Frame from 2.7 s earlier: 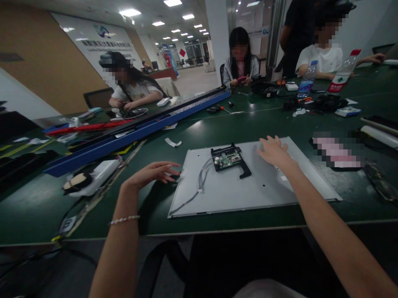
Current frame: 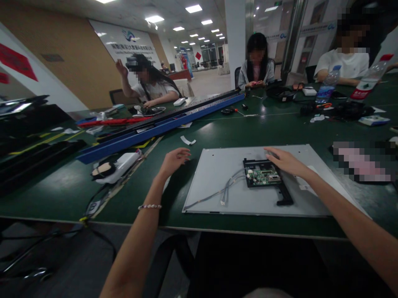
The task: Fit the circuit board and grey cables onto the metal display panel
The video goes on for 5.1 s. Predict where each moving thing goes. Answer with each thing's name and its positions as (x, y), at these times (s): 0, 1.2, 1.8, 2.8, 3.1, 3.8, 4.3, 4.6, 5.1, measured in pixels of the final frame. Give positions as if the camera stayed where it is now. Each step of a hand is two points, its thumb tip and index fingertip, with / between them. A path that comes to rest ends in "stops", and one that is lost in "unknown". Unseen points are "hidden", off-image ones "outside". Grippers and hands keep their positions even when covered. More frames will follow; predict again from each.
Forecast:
white tape strip: (188, 142) (188, 142) (188, 142) (188, 142) (188, 142) (186, 140) (198, 149) (208, 157) (231, 173)
left hand: (189, 156)/(191, 151) (211, 140)/(212, 141) (256, 154)/(259, 152) (260, 157)/(263, 153) (205, 140)/(204, 135) (193, 146)/(194, 144) (207, 133)/(215, 130) (231, 176)/(240, 172) (234, 190)/(243, 188)
right hand: (267, 154)/(262, 148) (273, 146)/(266, 145) (273, 146)/(266, 144) (271, 148)/(265, 144) (272, 148)/(266, 145) (271, 150)/(265, 146) (272, 149)/(266, 144) (269, 152)/(262, 144) (265, 156)/(256, 146)

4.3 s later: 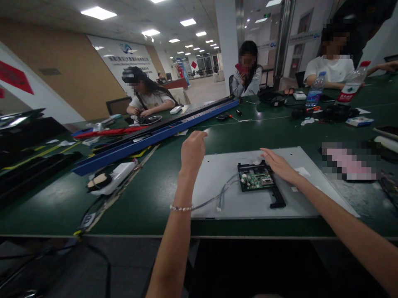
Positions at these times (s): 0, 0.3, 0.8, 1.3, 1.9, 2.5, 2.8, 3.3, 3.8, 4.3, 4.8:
metal display panel: (258, 183) (258, 183) (258, 183) (258, 183) (258, 183) (258, 183) (258, 183) (258, 183) (258, 183) (244, 182) (214, 179)
white tape strip: (193, 157) (202, 163) (225, 180) (223, 180) (225, 184) (224, 181) (227, 185) (230, 185) (163, 179) stops
left hand: (201, 141)/(209, 138) (225, 183)/(234, 178) (230, 196)/(238, 193) (230, 197)/(238, 195) (230, 198)/(239, 195) (227, 193)/(230, 185) (231, 193)/(229, 183) (231, 191)/(229, 180) (224, 188)/(223, 177) (219, 189)/(218, 180) (217, 191)/(219, 182)
right hand: (265, 154)/(260, 149) (261, 157)/(255, 149) (258, 161)/(250, 152) (232, 187)/(229, 187) (230, 188)/(231, 188) (233, 189)/(229, 187) (246, 186)/(238, 176) (314, 199)/(305, 180) (318, 206)/(307, 186) (297, 216)/(284, 190) (252, 210)/(247, 187)

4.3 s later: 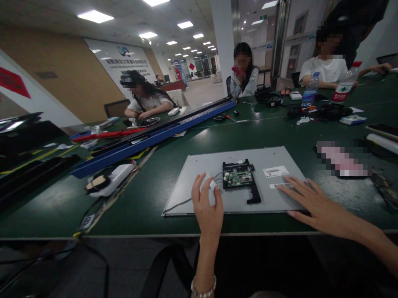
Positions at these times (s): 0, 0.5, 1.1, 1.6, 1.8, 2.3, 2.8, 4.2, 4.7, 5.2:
metal display panel: (240, 181) (211, 178) (190, 175) (184, 174) (184, 173) (184, 173) (184, 173) (184, 171) (186, 175) (193, 177)
circuit board in black bracket: (238, 176) (238, 176) (238, 176) (238, 176) (182, 169) (176, 159) stops
grey cables: (212, 180) (212, 180) (212, 180) (212, 180) (212, 180) (147, 175) (161, 166) stops
white tape strip: (213, 185) (213, 185) (213, 185) (213, 185) (213, 185) (213, 185) (159, 168) (177, 148) stops
left hand: (215, 188)/(214, 179) (213, 190)/(214, 181) (214, 191)/(218, 185) (213, 189)/(215, 179) (205, 186)/(199, 171) (193, 165)/(190, 159) (158, 171)/(160, 168) unknown
right hand: (291, 213)/(279, 188) (248, 208)/(243, 186) (220, 200)/(217, 182) (210, 195)/(208, 179) (208, 197)/(208, 179) (207, 197)/(208, 179) (207, 196)/(208, 178) (207, 197)/(208, 178) (212, 202)/(209, 183) (230, 182)/(226, 171)

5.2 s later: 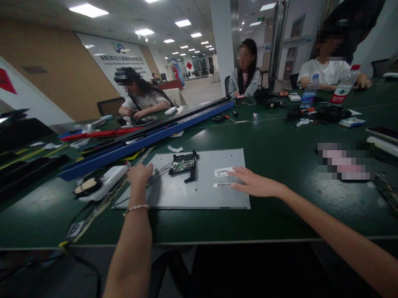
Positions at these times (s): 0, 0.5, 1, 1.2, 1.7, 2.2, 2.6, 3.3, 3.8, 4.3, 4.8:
metal display panel: (192, 179) (194, 180) (197, 181) (199, 181) (213, 180) (224, 181) (234, 182) (247, 182) (253, 183) (260, 184) (261, 184)
right hand: (232, 186)/(228, 173) (250, 153)/(244, 148) (258, 152)/(250, 147) (260, 151)/(253, 148) (262, 152)/(261, 145) (265, 155)/(268, 146) (266, 164)/(269, 156) (275, 162)/(279, 156) (271, 164)/(272, 157) stops

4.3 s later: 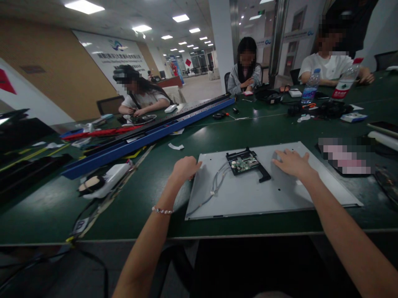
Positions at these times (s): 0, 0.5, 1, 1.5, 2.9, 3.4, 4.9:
circuit board in black bracket: (243, 163) (243, 163) (244, 164) (251, 169) (256, 173) stops
grey cables: (215, 185) (215, 185) (215, 185) (217, 191) stops
left hand: (201, 163)/(195, 175) (222, 163)/(219, 153) (237, 177)/(232, 157) (241, 183)/(236, 165) (235, 175)/(233, 165) (186, 148)/(186, 145) (218, 157)/(220, 158)
right hand: (274, 159)/(276, 153) (272, 159)/(275, 154) (271, 159)/(274, 153) (271, 159)/(270, 150) (275, 181)/(262, 158) (274, 181)/(261, 160) (249, 163)/(239, 146)

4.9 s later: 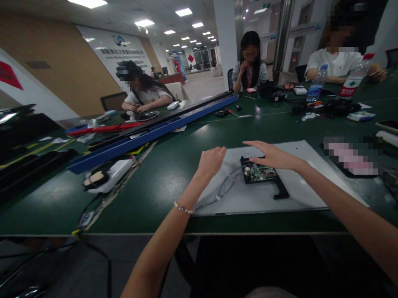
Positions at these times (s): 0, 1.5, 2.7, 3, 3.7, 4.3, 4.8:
white tape strip: hidden (233, 148) (227, 162) (224, 169) (227, 181) (224, 178) (227, 182)
left hand: (220, 155)/(222, 156) (243, 169)/(241, 147) (228, 165)/(233, 164) (223, 162)/(227, 163) (224, 188)/(230, 182) (228, 190)/(228, 181) (231, 189)/(228, 179)
right hand: (251, 162)/(242, 144) (243, 159)/(242, 159) (238, 171)/(233, 172) (234, 180)/(230, 182) (236, 191)/(232, 192) (241, 217)/(231, 197) (234, 231)/(230, 199)

